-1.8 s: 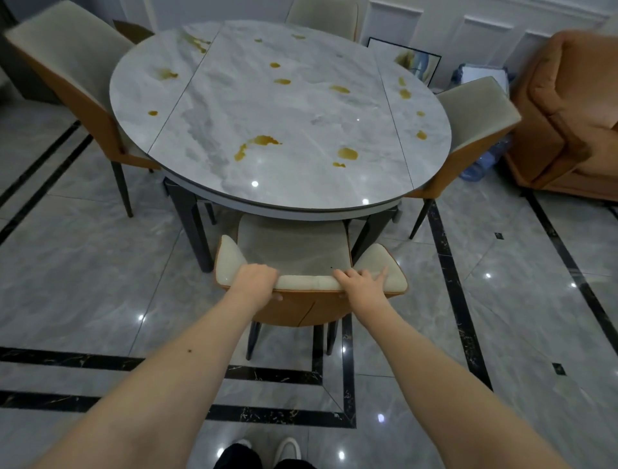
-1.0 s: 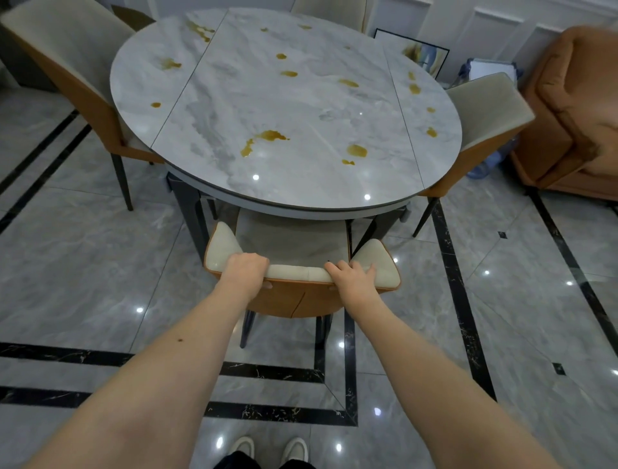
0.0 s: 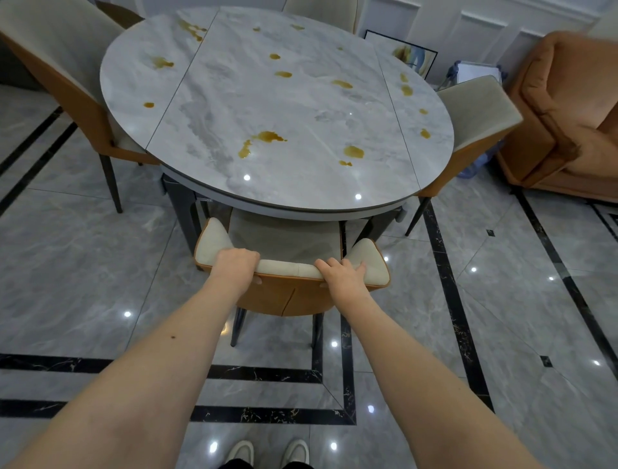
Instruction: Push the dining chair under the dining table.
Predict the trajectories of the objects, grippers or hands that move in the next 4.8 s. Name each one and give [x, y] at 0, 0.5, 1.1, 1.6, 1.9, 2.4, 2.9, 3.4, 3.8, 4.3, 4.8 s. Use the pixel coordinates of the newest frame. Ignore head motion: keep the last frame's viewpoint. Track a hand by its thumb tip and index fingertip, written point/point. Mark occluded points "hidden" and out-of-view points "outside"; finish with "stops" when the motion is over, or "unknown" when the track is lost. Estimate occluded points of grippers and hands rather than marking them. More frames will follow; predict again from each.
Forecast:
orange and beige dining chair: [289, 269] [291, 269] [290, 269] [290, 271] [290, 270] [290, 270] [276, 266] [586, 73] stops
orange and beige dining chair: [471, 131] [471, 131] [471, 131] [471, 131] [471, 131] [471, 131] [471, 131] [471, 131] [471, 131] [471, 131] [485, 119]
left hand: [258, 272]/[252, 260] [261, 274]/[253, 261] [260, 276]/[252, 263] [260, 277]/[252, 264] [261, 277]/[252, 263] [263, 278]/[255, 264] [334, 284]/[325, 258] [498, 263]/[485, 247] [537, 220]/[524, 210] [549, 156]/[540, 155] [547, 108]/[540, 105]
right hand: [327, 286]/[315, 261] [324, 284]/[316, 263] [325, 285]/[318, 266] [325, 286]/[318, 267] [327, 290]/[317, 266] [330, 289]/[318, 265] [362, 287]/[361, 258] [514, 276]/[516, 252] [561, 239]/[561, 224] [572, 172]/[571, 160] [562, 124]/[557, 113]

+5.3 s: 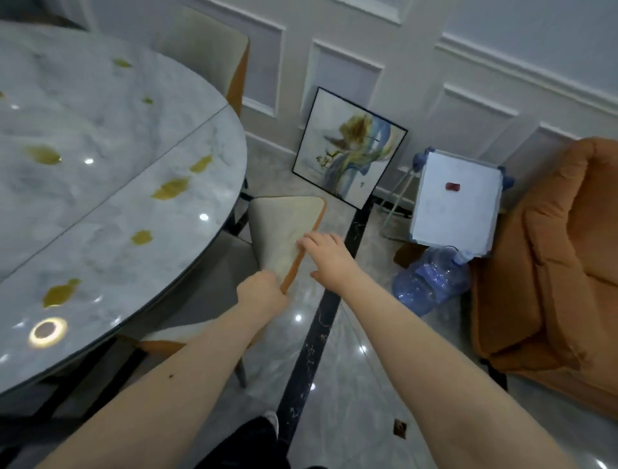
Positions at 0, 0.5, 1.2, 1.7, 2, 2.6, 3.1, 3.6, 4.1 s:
orange and beige dining chair: [256, 276] [251, 279] [257, 278] [262, 277] [265, 278] [270, 276] [273, 276] [276, 275] [280, 274]
left hand: [287, 286]/[272, 286] [289, 289]/[271, 282] [275, 297]/[255, 292] [279, 299]/[261, 295] [281, 297]/[265, 293] [281, 299]/[265, 294] [281, 301]/[264, 296] stops
right hand: [312, 267]/[300, 235] [296, 261]/[278, 247] [305, 238]/[283, 239] [310, 238]/[289, 241] [310, 239]/[290, 241] [311, 244]/[292, 239] stops

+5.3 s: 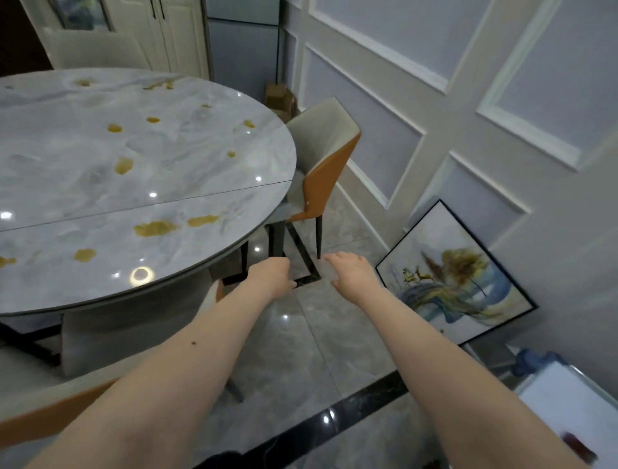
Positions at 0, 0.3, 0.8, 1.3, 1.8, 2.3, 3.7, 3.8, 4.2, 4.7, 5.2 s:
orange and beige dining chair: [322, 160] [322, 160] [322, 160] [327, 139] [323, 142] [318, 154] [314, 154] stops
left hand: [296, 279]/[287, 268] [339, 234]/[331, 230] [359, 167]/[352, 166] [365, 124]/[355, 125] [352, 112]/[339, 115] [349, 114]/[334, 129] [351, 117]/[337, 121] [352, 117]/[338, 121] [353, 117]/[338, 124] stops
right hand: [332, 276]/[325, 252] [371, 238]/[365, 217] [385, 172]/[380, 159] [383, 129]/[376, 118] [355, 109]/[343, 99] [344, 119]/[329, 119] [340, 114]/[333, 118] stops

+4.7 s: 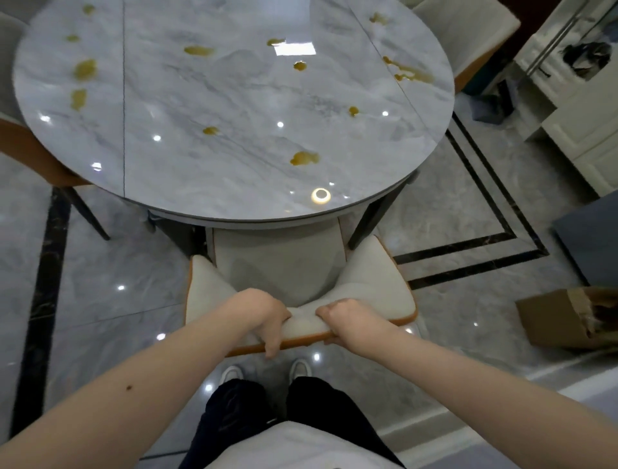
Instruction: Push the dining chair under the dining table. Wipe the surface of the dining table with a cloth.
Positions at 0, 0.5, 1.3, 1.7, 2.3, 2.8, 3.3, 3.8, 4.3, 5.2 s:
orange and beige dining chair: [297, 298] [301, 299] [307, 298] [308, 295] [329, 277] stops
left hand: [268, 357]/[284, 317] [273, 357]/[290, 321] [289, 358]/[303, 308] [289, 353]/[304, 310] [391, 262]/[392, 236] [543, 192]/[531, 179] [602, 109]/[600, 101] outside outside outside
right hand: [324, 337]/[321, 314] [330, 333]/[326, 317] [349, 335]/[337, 304] [347, 334]/[334, 304] [423, 259]/[413, 235] [569, 196]/[559, 177] outside outside outside outside

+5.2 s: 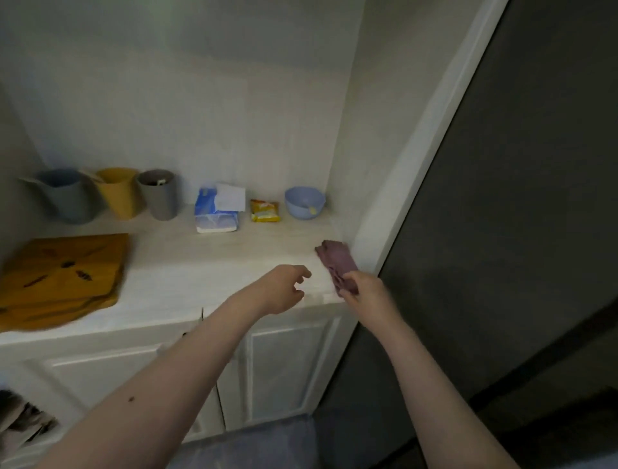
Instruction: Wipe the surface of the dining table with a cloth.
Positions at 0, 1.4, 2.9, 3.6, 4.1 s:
mauve cleaning cloth: [337, 264] [362, 333] hidden hidden hidden
left hand: [300, 289]/[308, 272] [364, 288]/[362, 288] unknown
right hand: [342, 292]/[344, 287] [381, 333]/[377, 331] unknown

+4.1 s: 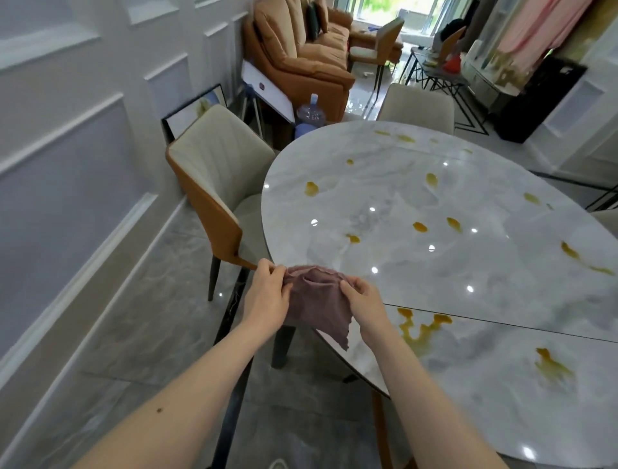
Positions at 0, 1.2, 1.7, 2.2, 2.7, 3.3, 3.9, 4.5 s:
mauve cleaning cloth: [317, 302] [305, 216] [314, 220] [321, 196] [310, 198] [304, 194] [300, 192] [302, 177]
left hand: [290, 279]/[286, 277] [284, 195]/[286, 188] [287, 184]/[289, 181] [292, 173]/[295, 166] [291, 172]/[294, 165] [290, 165]/[293, 163] [288, 160]/[292, 157] [280, 163]/[282, 163]
right hand: [342, 281]/[335, 281] [316, 208]/[322, 203] [307, 202]/[320, 218] [314, 184]/[334, 188] [300, 198]/[306, 188] [292, 196]/[298, 184] [286, 193]/[294, 181] [285, 174]/[296, 167]

